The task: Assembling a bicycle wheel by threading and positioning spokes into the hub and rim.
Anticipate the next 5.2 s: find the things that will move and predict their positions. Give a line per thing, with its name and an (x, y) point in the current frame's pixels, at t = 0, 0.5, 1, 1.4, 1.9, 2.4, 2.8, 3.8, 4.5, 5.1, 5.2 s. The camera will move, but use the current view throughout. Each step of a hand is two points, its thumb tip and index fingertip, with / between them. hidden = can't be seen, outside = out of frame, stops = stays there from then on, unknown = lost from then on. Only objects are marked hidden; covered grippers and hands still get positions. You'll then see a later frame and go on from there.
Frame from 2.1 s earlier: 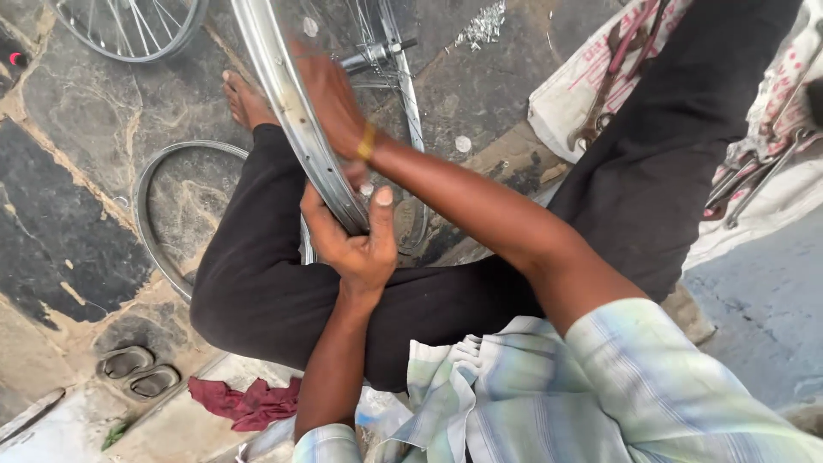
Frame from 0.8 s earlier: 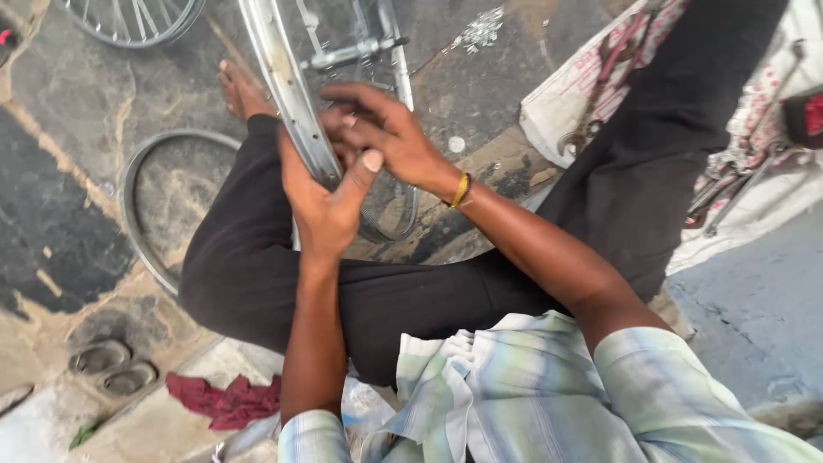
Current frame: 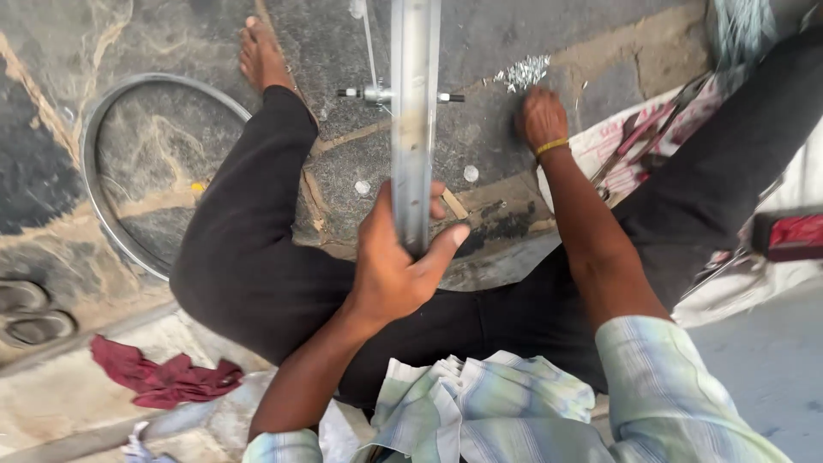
left hand: (459, 231)/(427, 190) (488, 230)/(453, 181) (501, 233)/(464, 178) (470, 234)/(454, 192) (369, 224)/(360, 193) (330, 239)/(379, 189) (346, 237)/(374, 176) (318, 177)/(320, 140) (383, 245)/(360, 189) (414, 225)/(362, 198) (418, 220)/(376, 193)
right hand: (521, 111)/(533, 95) (512, 176)/(517, 160) (455, 219)/(447, 201) (499, 195)/(486, 178) (399, 176)/(383, 185) (374, 171)/(373, 189) (372, 162)/(372, 186) (347, 173)/(331, 178) (519, 63)/(531, 60) (521, 82)/(527, 74) (520, 82)/(529, 76)

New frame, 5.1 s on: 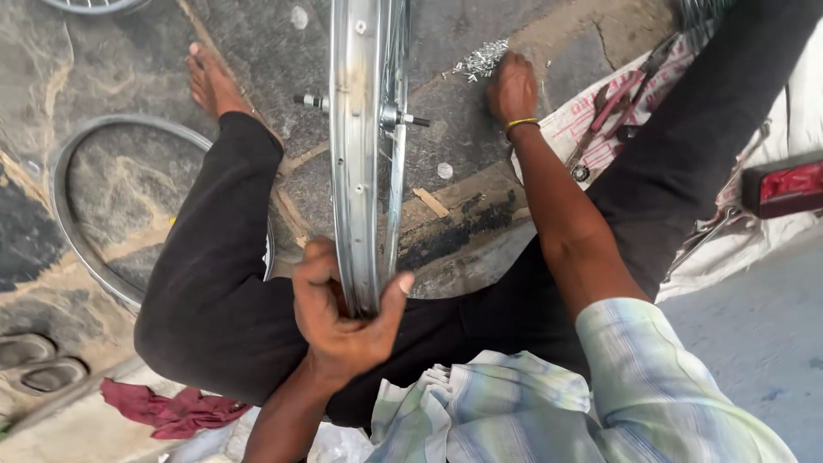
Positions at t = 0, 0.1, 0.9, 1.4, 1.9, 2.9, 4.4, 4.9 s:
left hand: (406, 282)/(348, 265) (410, 275)/(362, 254) (437, 267)/(396, 245) (420, 265)/(401, 243) (341, 258)/(351, 244) (244, 228)/(256, 229) (303, 258)/(312, 254) (342, 265)/(336, 200)
right hand: (497, 72)/(502, 63) (497, 72)/(505, 65) (400, 290)/(383, 259) (396, 280)/(373, 269) (370, 207)/(366, 196) (315, 190)/(325, 196) (340, 185)/(349, 197) (376, 218)/(365, 228)

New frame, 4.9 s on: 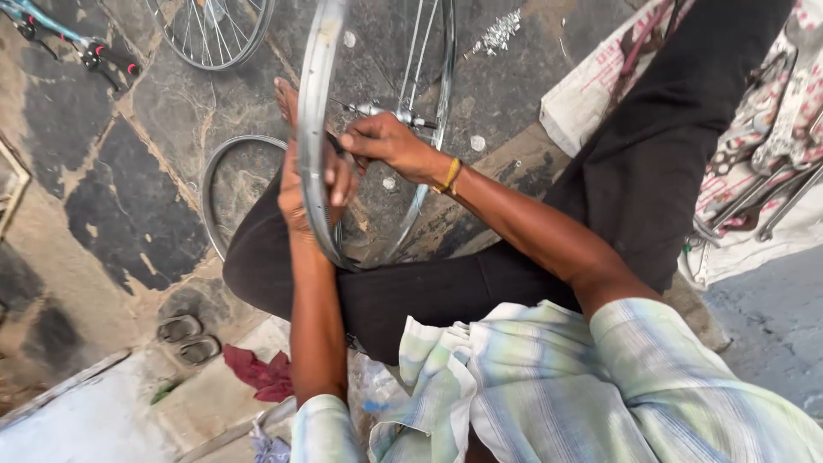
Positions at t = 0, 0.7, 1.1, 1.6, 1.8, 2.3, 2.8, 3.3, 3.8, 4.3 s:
left hand: (315, 175)/(305, 124) (335, 152)/(333, 119) (328, 122)/(329, 98) (395, 140)/(379, 123) (312, 105)/(355, 111) (382, 192)/(349, 151) (427, 185)/(393, 157) (416, 171)/(380, 137) (410, 161)/(384, 116) (393, 159)/(354, 134)
right hand: (346, 144)/(351, 165) (370, 130)/(367, 157) (354, 118)/(357, 120) (300, 68)/(314, 61) (299, 74)/(310, 63) (418, 140)/(414, 137) (441, 123)/(449, 116) (442, 105)/(447, 117) (429, 124)/(426, 102) (546, 40)/(548, 34)

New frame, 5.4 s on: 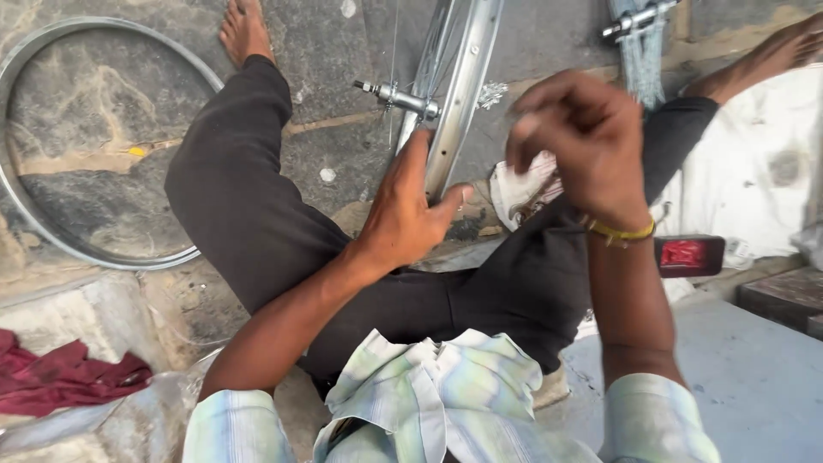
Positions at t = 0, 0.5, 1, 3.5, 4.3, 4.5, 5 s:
left hand: (469, 188)/(444, 130) (467, 188)/(456, 131) (322, 128)/(332, 128) (280, 121)/(287, 133) (305, 162)/(298, 177) (292, 157)/(289, 174) (306, 154)/(296, 171)
right hand: (516, 115)/(514, 103) (451, 162)/(463, 145) (443, 89)/(443, 83) (469, 48)/(469, 49) (407, 122)/(395, 123) (416, 118)/(403, 126) (426, 91)/(415, 93)

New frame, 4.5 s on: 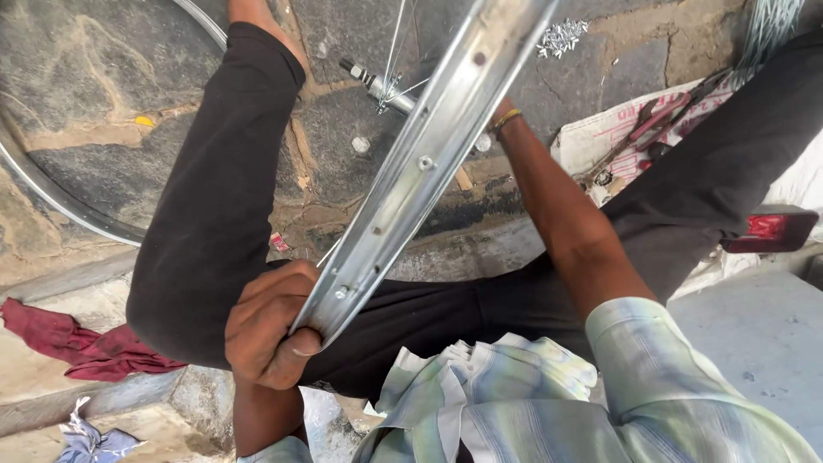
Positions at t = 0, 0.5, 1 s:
left hand: (319, 354)/(314, 320) (337, 334)/(323, 308) (339, 317)/(324, 305)
right hand: (467, 58)/(449, 66) (487, 30)/(471, 27) (484, 14)/(478, 19)

